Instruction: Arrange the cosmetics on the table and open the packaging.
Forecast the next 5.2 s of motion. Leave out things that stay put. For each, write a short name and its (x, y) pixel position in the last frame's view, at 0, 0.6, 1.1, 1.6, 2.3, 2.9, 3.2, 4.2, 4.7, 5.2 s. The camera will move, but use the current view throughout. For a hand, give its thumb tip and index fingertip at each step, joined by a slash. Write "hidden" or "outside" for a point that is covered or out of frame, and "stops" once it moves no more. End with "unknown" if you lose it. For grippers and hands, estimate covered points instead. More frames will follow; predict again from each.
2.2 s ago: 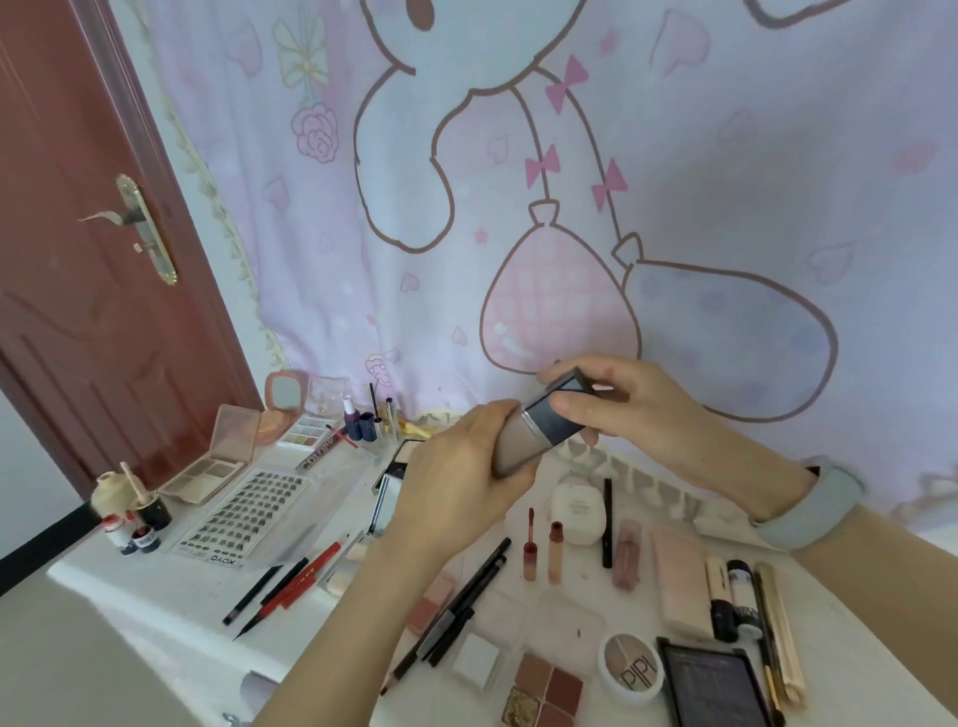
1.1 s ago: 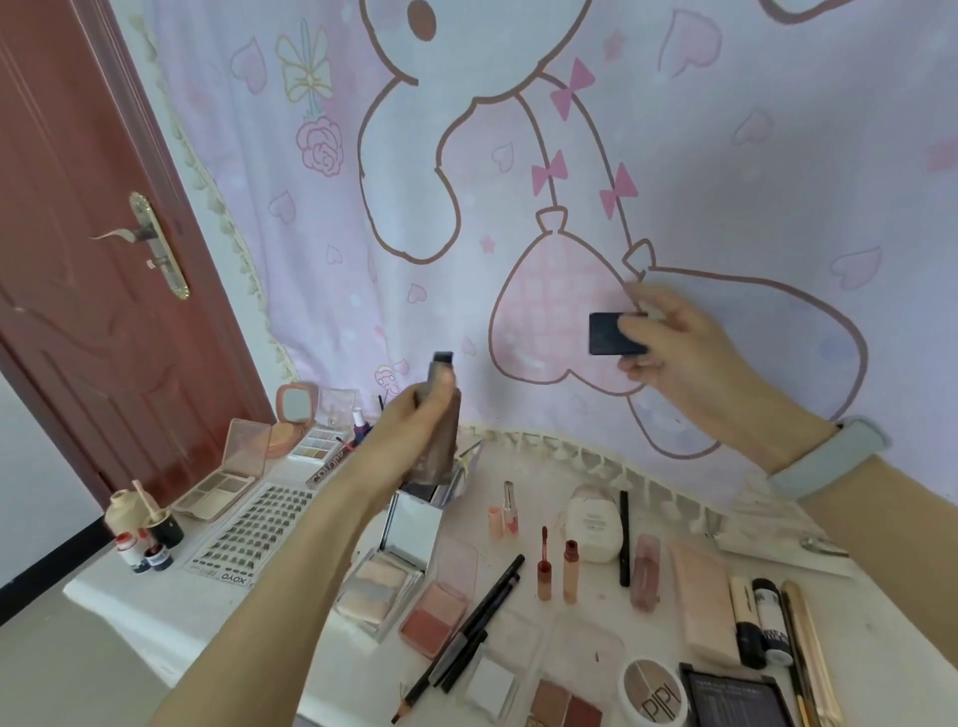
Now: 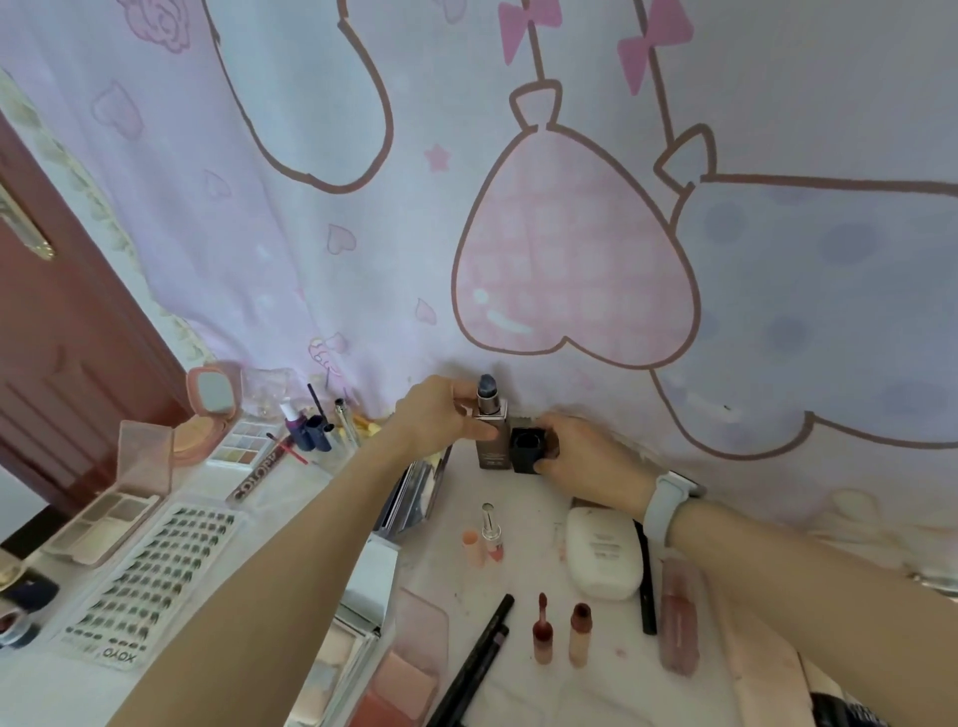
white oval bottle: (603, 552) (603, 559) (620, 537) (576, 475) (541, 520) (485, 465) (525, 448) (558, 512) (566, 510) (564, 504)
small cap of white oval bottle: hidden hidden (587, 484) (604, 487) (657, 496) (713, 455) (668, 484) (617, 516) (612, 518) (602, 515)
left hand: (497, 436)/(501, 410) (453, 423)/(446, 390) (438, 468)/(443, 436) (604, 525)/(524, 386) (516, 447)/(515, 509) (452, 416)/(488, 441) (538, 443)/(520, 427) (563, 483)/(538, 488) (542, 534)/(560, 470) (566, 532)/(531, 492)
right hand: (536, 458)/(530, 437) (576, 568)/(546, 479) (580, 508)/(564, 460) (577, 389)/(590, 392) (623, 426)/(619, 425) (669, 438)/(678, 421) (647, 461)/(644, 435) (620, 494)/(637, 513) (610, 521)/(603, 513) (598, 521)/(595, 510)

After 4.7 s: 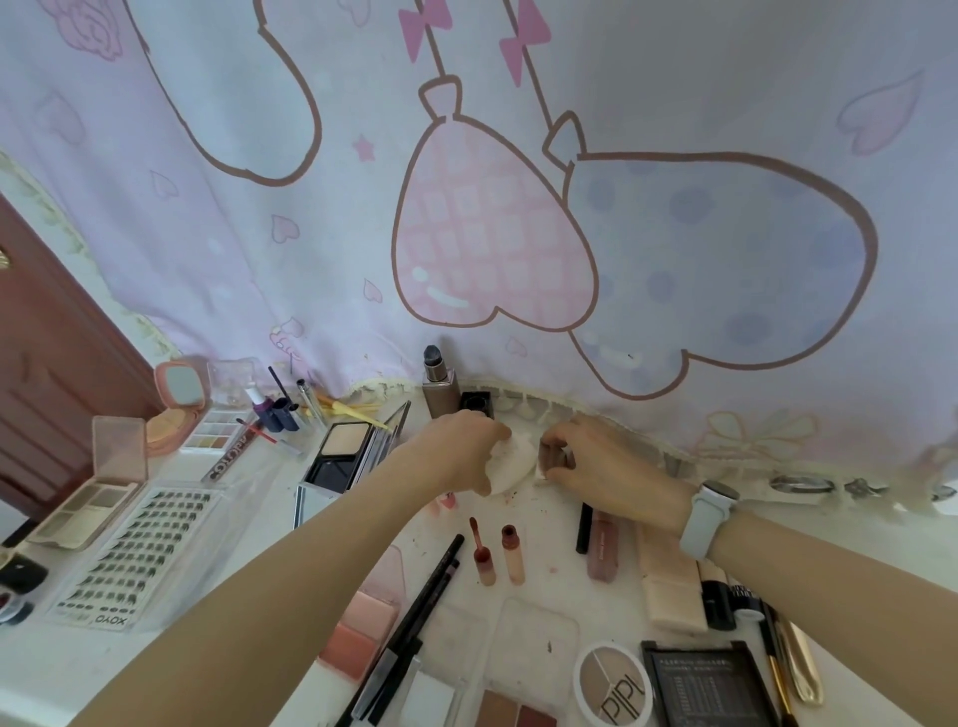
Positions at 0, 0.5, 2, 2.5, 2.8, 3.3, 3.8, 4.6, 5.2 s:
frosted pink lip gloss tube: (603, 549) (603, 549) (638, 647) outside outside outside outside (561, 707) (566, 708)
pink lip gloss applicator cap: hidden hidden hidden outside outside outside outside (629, 687) (627, 636)
left hand: (489, 483)/(505, 428) (509, 479)/(477, 447) (622, 716)/(609, 647) outside outside outside outside (594, 691)/(578, 681) (599, 709)/(582, 664)
right hand: (547, 465)/(541, 460) (536, 466)/(534, 458) (673, 551)/(618, 600) (567, 717)/(545, 715) outside outside outside (607, 676)/(566, 618) (653, 644)/(613, 613)

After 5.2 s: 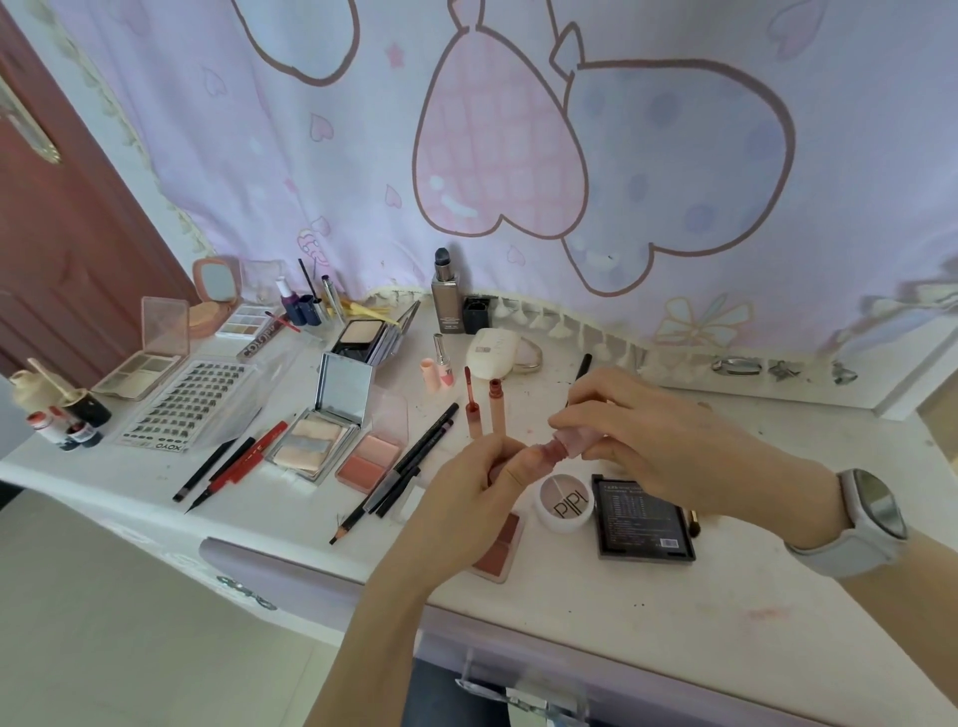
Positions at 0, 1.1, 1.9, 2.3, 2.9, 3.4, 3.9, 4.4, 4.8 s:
frosted pink lip gloss tube: (522, 463) (450, 443) (542, 402) (532, 409) stops
pink lip gloss applicator cap: (575, 439) (520, 379) stops
black eyeliner pen: (584, 367) (584, 367) (584, 367) (584, 367) (573, 386) (557, 375) (601, 343) (516, 550) (500, 573)
black eyeliner cap: hidden hidden hidden hidden hidden hidden hidden (558, 526) (560, 500)
left hand: (544, 451)/(540, 463) (455, 441)/(451, 426) (424, 515)/(403, 480) (418, 562)/(392, 521) (416, 563)/(399, 534) (411, 567)/(403, 538) (410, 570)/(404, 540) (491, 606)/(488, 553) (501, 596)/(499, 554)
right hand: (595, 454)/(567, 429) (525, 382)/(529, 359) (538, 393)/(538, 386) (525, 399)/(530, 389) (553, 423)/(555, 399) (581, 399)/(584, 386) (646, 367)/(640, 356) (554, 498)/(541, 517) (508, 542)/(503, 563)

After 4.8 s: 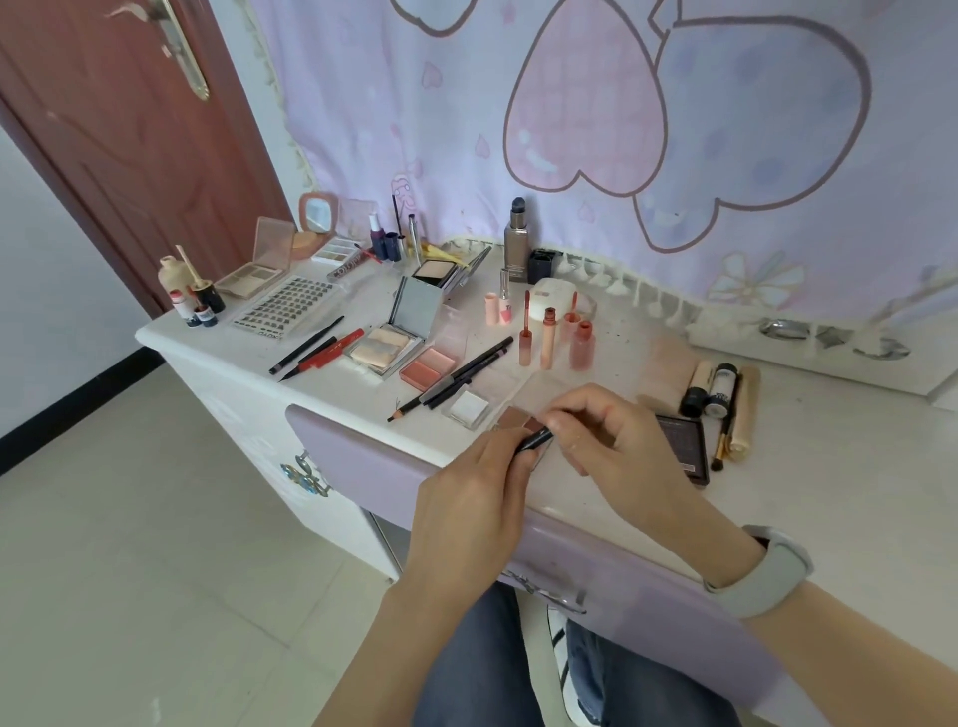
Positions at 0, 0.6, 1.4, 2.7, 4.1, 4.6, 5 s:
black eyeliner pen: (531, 441) (463, 413) (357, 379) (355, 393) (392, 375) stops
black eyeliner cap: (592, 391) (598, 368) (486, 372) (380, 394) (390, 392) stops
peach cosmetic tube: (666, 369) (666, 369) (666, 369) (666, 369) hidden (656, 375) (682, 340)
left hand: (530, 445)/(532, 430) (458, 429)/(469, 422) (355, 393)/(357, 383) (351, 409)/(349, 393) (543, 451)/(547, 426) (621, 504)/(623, 489) (620, 505)/(623, 489)
right hand: (543, 414)/(536, 420) (620, 350)/(612, 347) (506, 371)/(491, 364) (399, 364)/(394, 364) (629, 368)/(616, 361) (622, 393)/(635, 348) (677, 342)/(681, 329)

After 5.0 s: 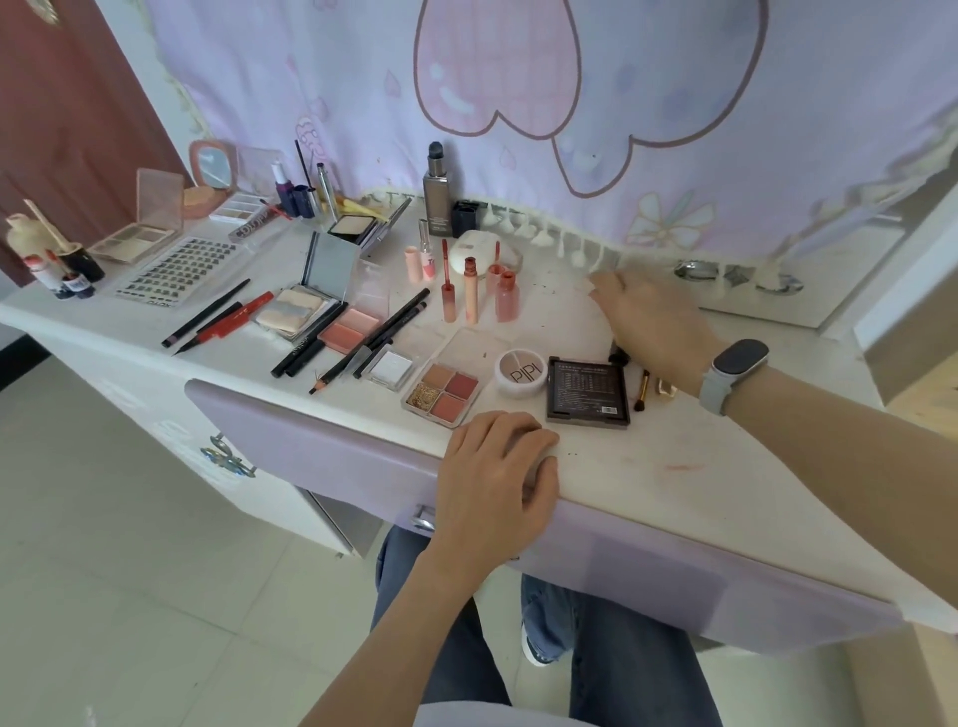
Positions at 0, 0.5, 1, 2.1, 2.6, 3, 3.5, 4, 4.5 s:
peach cosmetic tube: (602, 285) (610, 358) (573, 376) (574, 293) (571, 292) (567, 288) (567, 285) (561, 296) (561, 296)
peach tube cap: hidden (670, 349) (641, 364) (681, 298) (644, 289) (600, 297) stops
round concealer pot: (519, 375) (519, 375) (519, 375) (519, 375) (519, 375) (519, 375) (519, 375) (519, 375) (546, 346)
round PIPI concealer lid: (519, 366) (519, 366) (519, 366) (519, 366) (519, 366) (519, 366) (519, 366) (519, 366) (551, 336)
left hand: (545, 452)/(549, 436) (600, 420)/(569, 346) (570, 367)/(551, 369) (560, 302)/(551, 270) (572, 306)/(563, 280) (574, 315)/(559, 324) (576, 308)/(565, 313) (525, 409)/(533, 383) (539, 447)/(541, 435)
right hand: (597, 288)/(602, 275) (685, 302)/(649, 323) (632, 325)/(619, 331) (663, 291)/(671, 272) (640, 291)/(632, 261) (594, 299)/(589, 276) (601, 288)/(593, 292) (538, 365)/(522, 331) (543, 358)/(525, 312)

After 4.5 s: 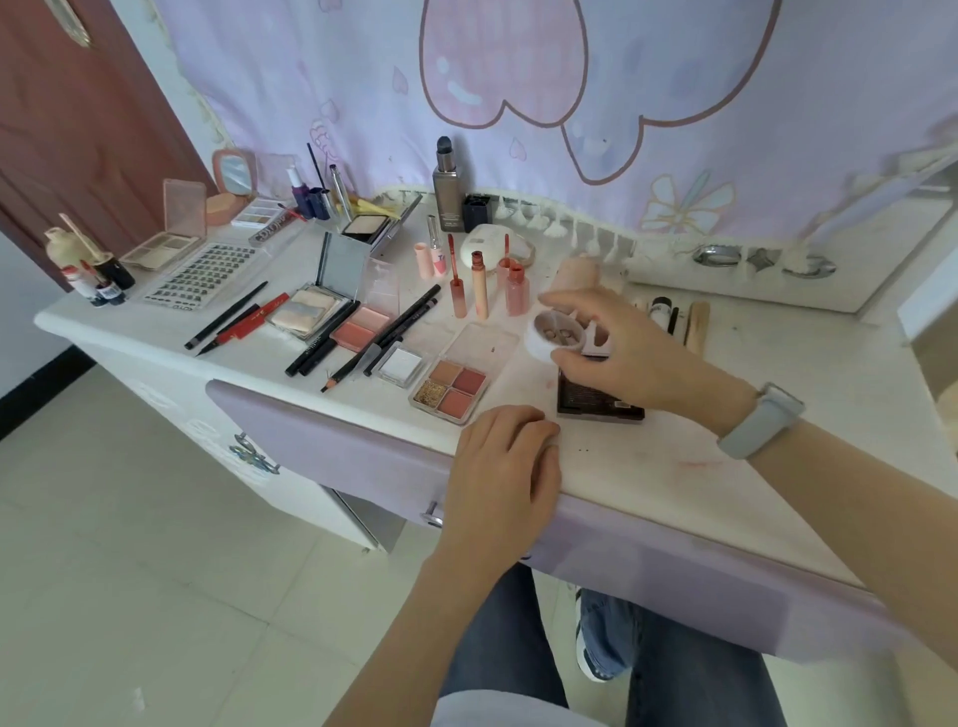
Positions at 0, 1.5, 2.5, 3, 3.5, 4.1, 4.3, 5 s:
round concealer pot: (554, 339) (552, 425) (519, 411) stops
round PIPI concealer lid: (558, 328) (564, 416) (527, 365) stops
black eyeshadow palette: (596, 396) (596, 396) (596, 396) (591, 391) (658, 322) (655, 361) (644, 353) (682, 342)
left hand: (547, 443)/(550, 430) (589, 456)/(551, 393) (540, 426)/(493, 404) (542, 426)/(485, 388) (552, 405)/(542, 368) (629, 338)/(657, 336) (632, 325)/(642, 325) (699, 312)/(699, 316)
right hand: (551, 352)/(531, 304) (554, 429)/(529, 375) (536, 372)/(520, 322) (564, 413)/(556, 346) (666, 312)/(658, 250) (679, 395)/(666, 350) (670, 391)/(654, 350) (716, 385)/(690, 342)

